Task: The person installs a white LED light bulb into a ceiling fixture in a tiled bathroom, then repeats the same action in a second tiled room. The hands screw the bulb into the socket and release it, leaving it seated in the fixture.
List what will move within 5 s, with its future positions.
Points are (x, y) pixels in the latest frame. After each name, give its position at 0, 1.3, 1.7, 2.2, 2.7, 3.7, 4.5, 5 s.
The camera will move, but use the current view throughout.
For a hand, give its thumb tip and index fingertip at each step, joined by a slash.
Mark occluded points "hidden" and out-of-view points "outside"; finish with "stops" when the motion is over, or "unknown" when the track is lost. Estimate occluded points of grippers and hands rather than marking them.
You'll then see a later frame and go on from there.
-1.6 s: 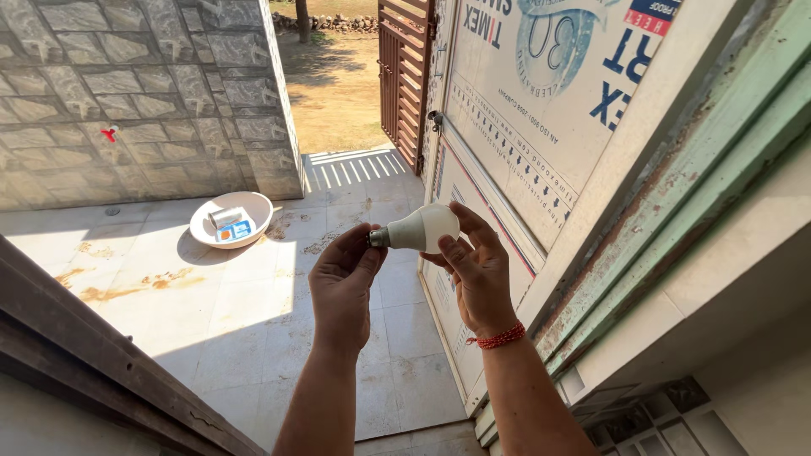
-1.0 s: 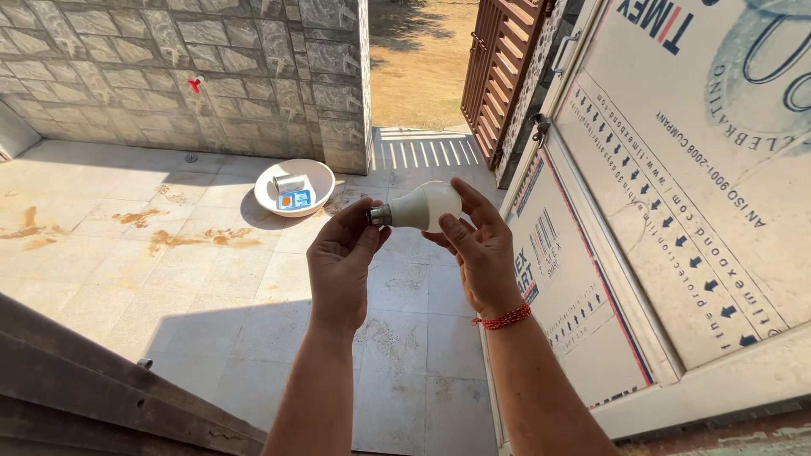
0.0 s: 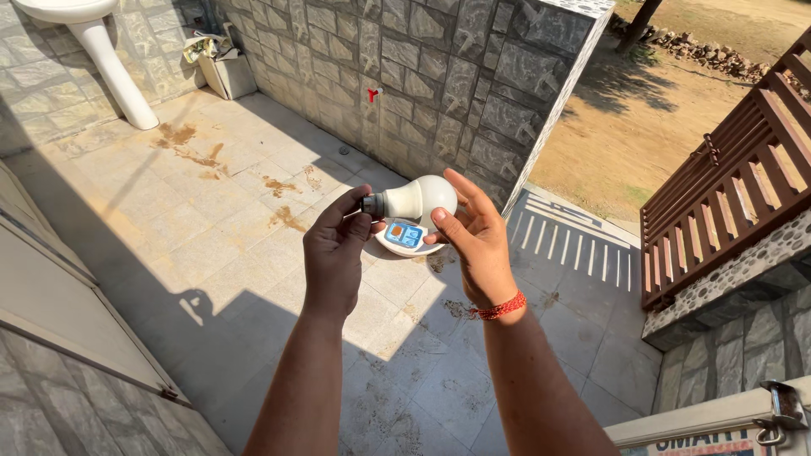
white LED bulb: (416, 200) (179, 67) (143, 43) (44, 16) outside outside outside outside
left hand: (367, 212)/(368, 189) (141, 81)/(135, 70) (110, 58)/(102, 49) outside outside outside outside outside
right hand: (438, 212)/(447, 173) (196, 60)/(188, 45) (160, 35)/(148, 22) (63, 11)/outside outside outside outside outside

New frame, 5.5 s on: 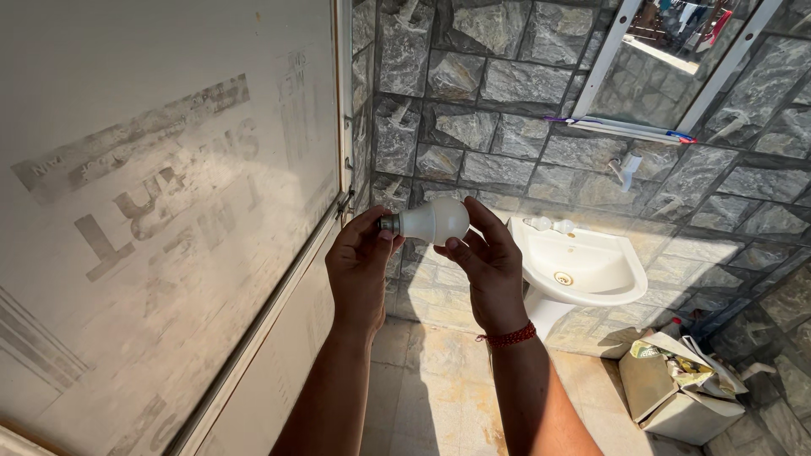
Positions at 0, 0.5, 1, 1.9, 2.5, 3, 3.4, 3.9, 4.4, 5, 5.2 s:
white LED bulb: (430, 222) (440, 170) (452, 144) (444, 117) (472, 83) (485, 44) (499, 8) outside outside outside outside
left hand: (387, 232)/(383, 210) (406, 181)/(402, 164) (424, 153)/(421, 139) (423, 123)/(420, 112) (450, 91)/(447, 81) (463, 50)/(460, 38) (477, 13)/(476, 1) outside outside outside outside
right hand: (453, 242)/(467, 201) (462, 184)/(470, 150) (469, 155)/(475, 127) (454, 127)/(462, 106) (481, 91)/(488, 70) (491, 56)/(503, 33) (505, 22)/outside outside outside outside outside

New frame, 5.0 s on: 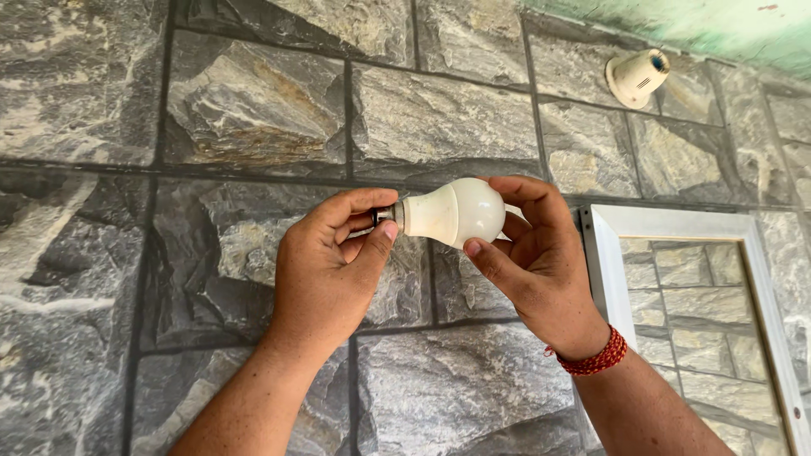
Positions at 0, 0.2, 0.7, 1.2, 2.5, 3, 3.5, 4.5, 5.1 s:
white LED bulb: (449, 213) (472, 188) (563, 147) (627, 92) (775, 5) (761, 9) (740, 6) (723, 6) (735, 7)
left hand: (394, 226)/(394, 197) (421, 200)/(424, 173) (509, 167)/(510, 139) (570, 106)/(575, 80) (675, 81)/(688, 40) (645, 111)/(672, 48) (639, 118)/(660, 62) (633, 120)/(660, 66) (625, 121)/(655, 70)
right hand: (471, 246)/(490, 185) (494, 217)/(512, 159) (586, 175)/(608, 114) (647, 123)/(658, 51) (772, 24)/outside (750, 27)/outside (727, 29)/outside (715, 32)/outside (731, 28)/outside

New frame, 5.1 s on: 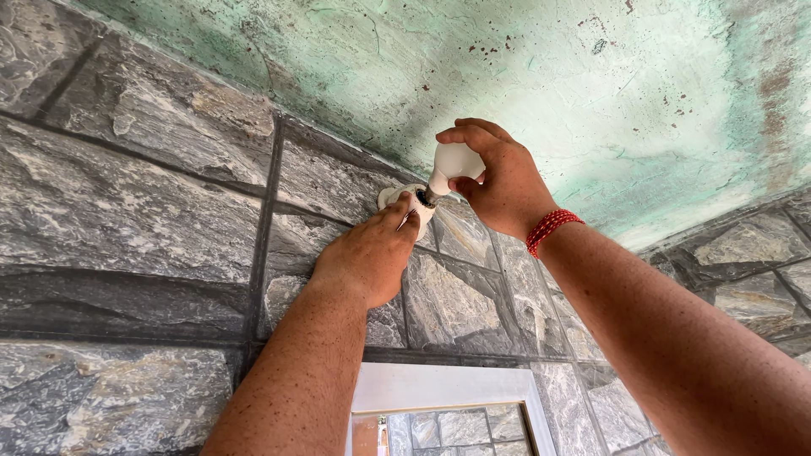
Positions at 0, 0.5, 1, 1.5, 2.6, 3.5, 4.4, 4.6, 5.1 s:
left hand: (383, 258)/(409, 212) (398, 240)/(400, 181) (399, 249)/(407, 186) (410, 259)/(401, 180) (403, 242)/(408, 206) (397, 260)/(406, 207) (396, 265)/(398, 222) (398, 265)/(401, 221) (401, 262)/(402, 215)
right hand: (454, 183)/(440, 138) (457, 186)/(452, 138) (460, 191)/(461, 142) (456, 192)/(461, 144) (447, 203)/(439, 157) (452, 193)/(447, 147) (447, 193)/(442, 148) stops

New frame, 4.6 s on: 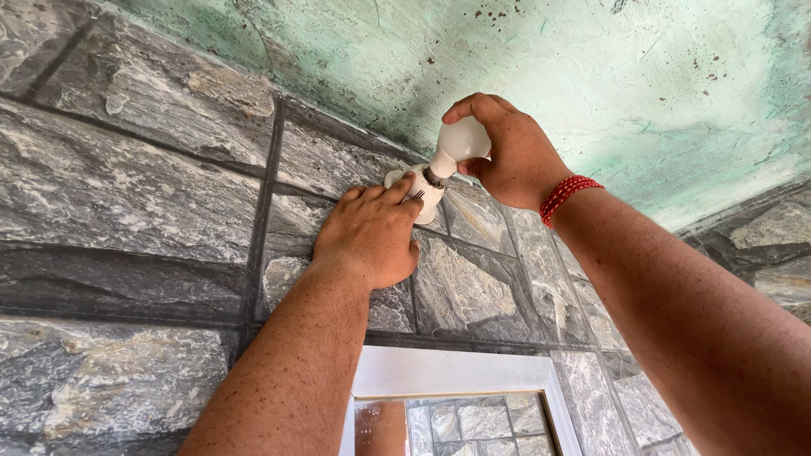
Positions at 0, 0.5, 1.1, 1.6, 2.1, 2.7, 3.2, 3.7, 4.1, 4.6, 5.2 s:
left hand: (409, 248)/(412, 203) (413, 244)/(412, 197) (413, 243)/(414, 197) (414, 244)/(415, 198) (415, 241)/(413, 201) (417, 248)/(420, 197) (425, 243)/(417, 187) (432, 228)/(413, 158) (394, 200)/(377, 116) (113, 198)/(87, 65) unknown
right hand: (460, 169)/(451, 122) (463, 166)/(446, 121) (459, 170)/(446, 123) (453, 167)/(447, 120) (455, 161)/(453, 111) (458, 165)/(457, 105) (481, 159)/(489, 90) (475, 183)/(484, 119) (449, 165)/(462, 97) (204, 165)/(264, 66) unknown

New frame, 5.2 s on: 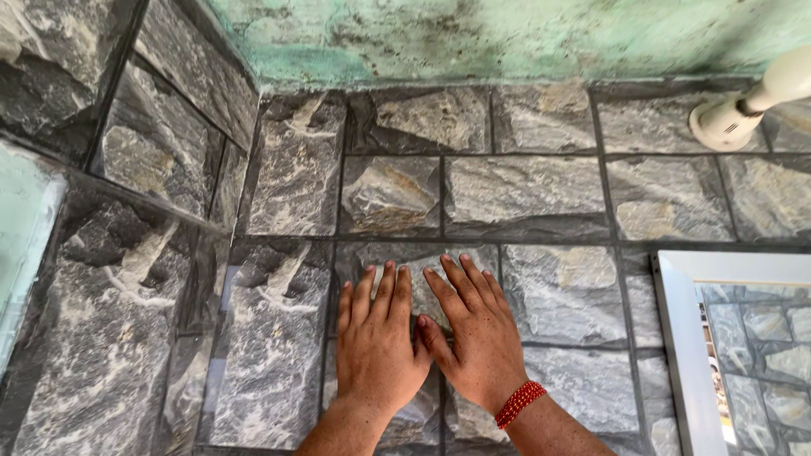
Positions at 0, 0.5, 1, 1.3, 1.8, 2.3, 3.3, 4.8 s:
left hand: (419, 319)/(400, 272) (411, 433)/(392, 372) outside outside outside outside outside outside
right hand: (424, 318)/(429, 270) (415, 435)/(422, 379) outside outside outside outside outside outside

